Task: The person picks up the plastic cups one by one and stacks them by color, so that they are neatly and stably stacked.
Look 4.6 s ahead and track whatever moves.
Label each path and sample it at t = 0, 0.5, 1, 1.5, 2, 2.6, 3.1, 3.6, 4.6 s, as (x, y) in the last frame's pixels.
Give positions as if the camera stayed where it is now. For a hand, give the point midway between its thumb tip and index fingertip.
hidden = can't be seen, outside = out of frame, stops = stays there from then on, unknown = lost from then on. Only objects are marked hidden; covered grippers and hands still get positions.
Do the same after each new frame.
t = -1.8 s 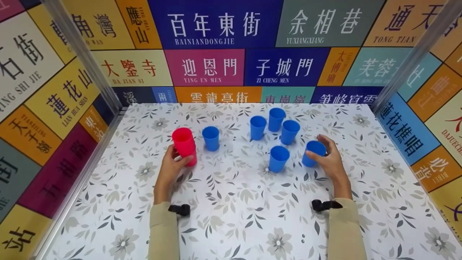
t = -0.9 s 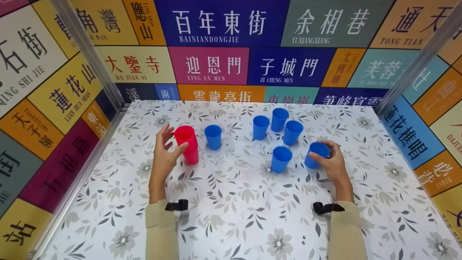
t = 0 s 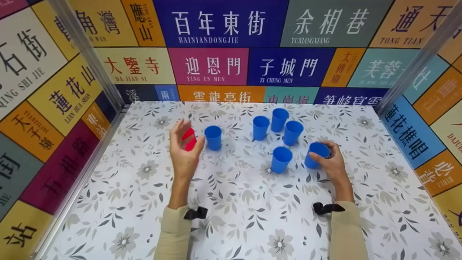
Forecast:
blue plastic cup: (214, 138) (214, 138) (214, 138) (214, 138) (213, 137) (213, 136) (216, 136) (229, 135) (271, 123)
left hand: (199, 125) (215, 128) (219, 131) (219, 131) (218, 130) (218, 129) (220, 128) (234, 126) (277, 114)

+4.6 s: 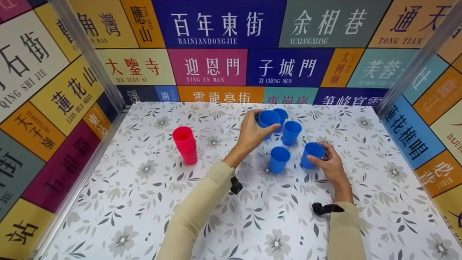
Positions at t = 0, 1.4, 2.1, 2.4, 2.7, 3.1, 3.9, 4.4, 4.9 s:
blue plastic cup: (269, 123) (316, 136) (313, 151) stops
left hand: (275, 115) (323, 126) (320, 131) (312, 133) (308, 137) (297, 141) (287, 150) (288, 150) (291, 149)

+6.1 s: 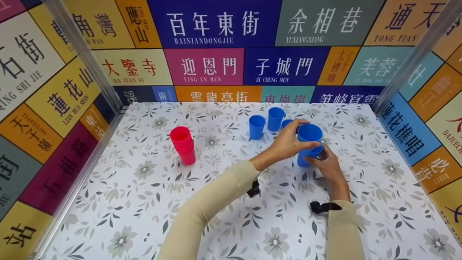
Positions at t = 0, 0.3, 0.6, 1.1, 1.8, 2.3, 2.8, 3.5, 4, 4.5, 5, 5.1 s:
blue plastic cup: (256, 127) (256, 127) (256, 127) (256, 127) (256, 127) (256, 127) (256, 127) (258, 127) (259, 127) (267, 121) (275, 119) (277, 119)
left hand: (318, 129) (323, 125) (326, 124) (317, 123) (290, 117) (272, 112) (262, 113) (264, 118) (266, 119) (274, 112) (282, 110) (285, 110)

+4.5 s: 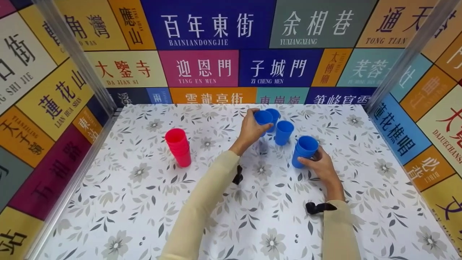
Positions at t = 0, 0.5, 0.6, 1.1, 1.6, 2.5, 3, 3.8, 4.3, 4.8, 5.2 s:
blue plastic cup: (263, 122) (270, 120) (273, 120) (289, 119) (304, 119) (312, 133) (308, 143) stops
left hand: (269, 113) (277, 111) (280, 111) (298, 109) (314, 110) (322, 124) (313, 124) (290, 117) (285, 121) (285, 125) (289, 123)

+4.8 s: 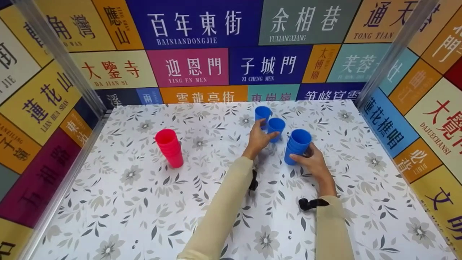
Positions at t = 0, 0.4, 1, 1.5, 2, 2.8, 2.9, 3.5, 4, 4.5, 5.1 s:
blue plastic cup: (276, 129) (275, 129) (276, 130) (278, 127) (283, 123) (299, 115) (300, 116) (305, 129) (302, 134) stops
left hand: (276, 122) (280, 120) (281, 121) (284, 117) (290, 111) (306, 106) (308, 107) (312, 119) (309, 126) (301, 119) (279, 114)

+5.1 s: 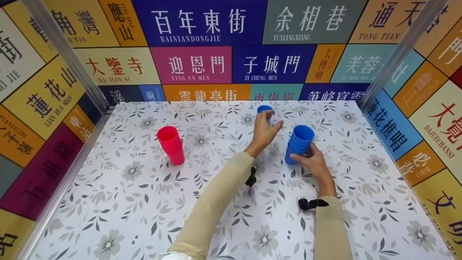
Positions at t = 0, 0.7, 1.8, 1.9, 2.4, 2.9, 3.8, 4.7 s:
blue plastic cup: (264, 113) (266, 114) (266, 114) (266, 114) (267, 115) (273, 118) (273, 119) (295, 107)
left hand: (281, 113) (270, 110) (267, 111) (268, 110) (271, 109) (276, 111) (280, 110) (301, 96)

